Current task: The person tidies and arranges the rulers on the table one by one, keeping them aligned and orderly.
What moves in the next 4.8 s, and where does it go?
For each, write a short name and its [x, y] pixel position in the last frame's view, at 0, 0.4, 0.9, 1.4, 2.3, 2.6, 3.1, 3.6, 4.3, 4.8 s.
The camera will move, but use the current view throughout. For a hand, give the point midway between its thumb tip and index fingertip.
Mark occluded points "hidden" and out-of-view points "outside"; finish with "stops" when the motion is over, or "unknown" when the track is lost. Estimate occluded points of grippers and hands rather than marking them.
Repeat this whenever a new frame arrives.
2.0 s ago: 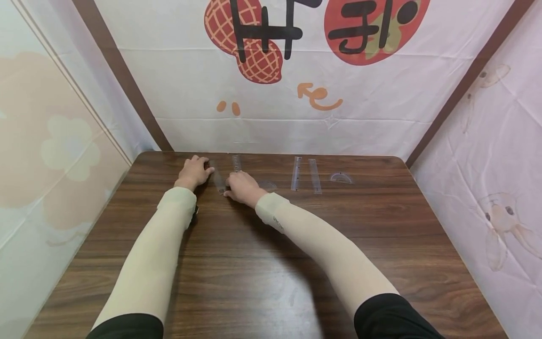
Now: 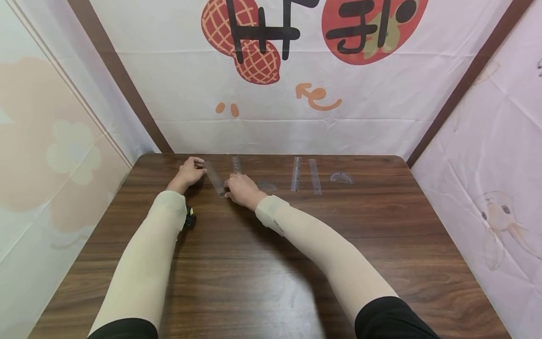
clear straight ruler: [214, 178] [215, 179] [217, 180] [221, 188] [229, 205] [232, 211] [235, 224] [233, 232] [228, 237] [227, 240]
left hand: [194, 165] [194, 165] [197, 166] [201, 171] [210, 189] [214, 193] [219, 204] [218, 211] [215, 218] [215, 219]
right hand: [215, 193] [213, 191] [214, 193] [216, 200] [227, 220] [229, 227] [232, 242] [228, 252] [223, 260] [220, 261]

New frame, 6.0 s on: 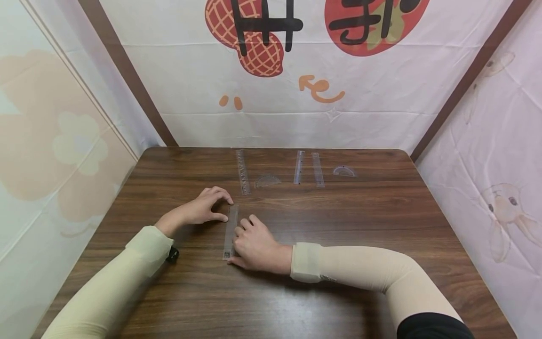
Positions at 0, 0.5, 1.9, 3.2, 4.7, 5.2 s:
left hand: [219, 211] [219, 210] [224, 176] [224, 159] [227, 153] [228, 154]
right hand: [224, 252] [225, 252] [234, 206] [237, 188] stops

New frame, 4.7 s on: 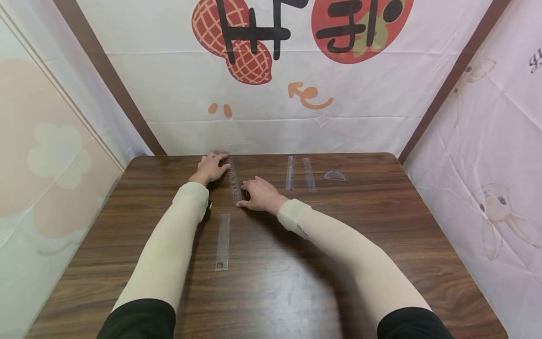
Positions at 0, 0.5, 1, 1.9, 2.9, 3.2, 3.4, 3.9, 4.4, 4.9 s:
clear stencil ruler with cut-out shapes: [235, 180] [234, 180] [234, 180] [232, 179] [230, 178] [232, 179] [235, 181] [239, 184] [244, 187] [248, 195]
left hand: [218, 160] [219, 161] [217, 161] [211, 157] [207, 155] [209, 156] [212, 158] [216, 160] [221, 162] [225, 168]
right hand: [229, 196] [229, 196] [230, 195] [229, 195] [229, 196] [231, 196] [233, 199] [237, 201] [241, 206] [245, 216]

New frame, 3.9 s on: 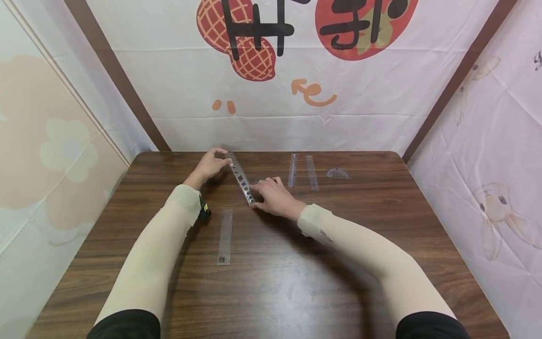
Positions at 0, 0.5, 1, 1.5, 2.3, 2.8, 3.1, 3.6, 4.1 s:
clear stencil ruler with cut-out shapes: [241, 180] [246, 184] [250, 191] [254, 196] [255, 200] [254, 204] [252, 210] [249, 220] [245, 227]
left hand: [219, 156] [224, 159] [228, 165] [232, 168] [233, 171] [233, 175] [233, 179] [230, 187] [230, 193]
right hand: [239, 197] [244, 202] [247, 212] [250, 217] [251, 222] [250, 227] [248, 234] [243, 243] [238, 251]

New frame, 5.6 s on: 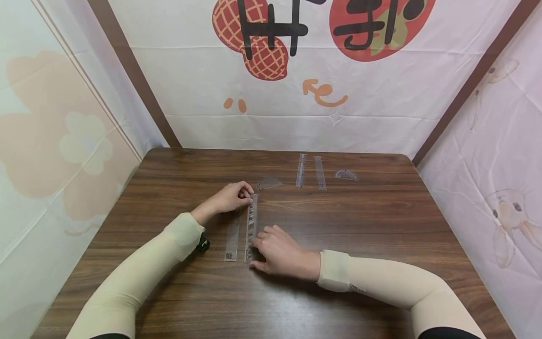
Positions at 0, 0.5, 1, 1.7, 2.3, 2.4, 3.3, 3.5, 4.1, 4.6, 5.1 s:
left hand: [242, 197] [242, 197] [243, 196] [244, 196] [253, 186] [256, 184] [278, 167] [283, 164] [287, 159] stops
right hand: [241, 256] [243, 257] [243, 257] [243, 254] [254, 239] [258, 233] [287, 193] [290, 188] [292, 182] stops

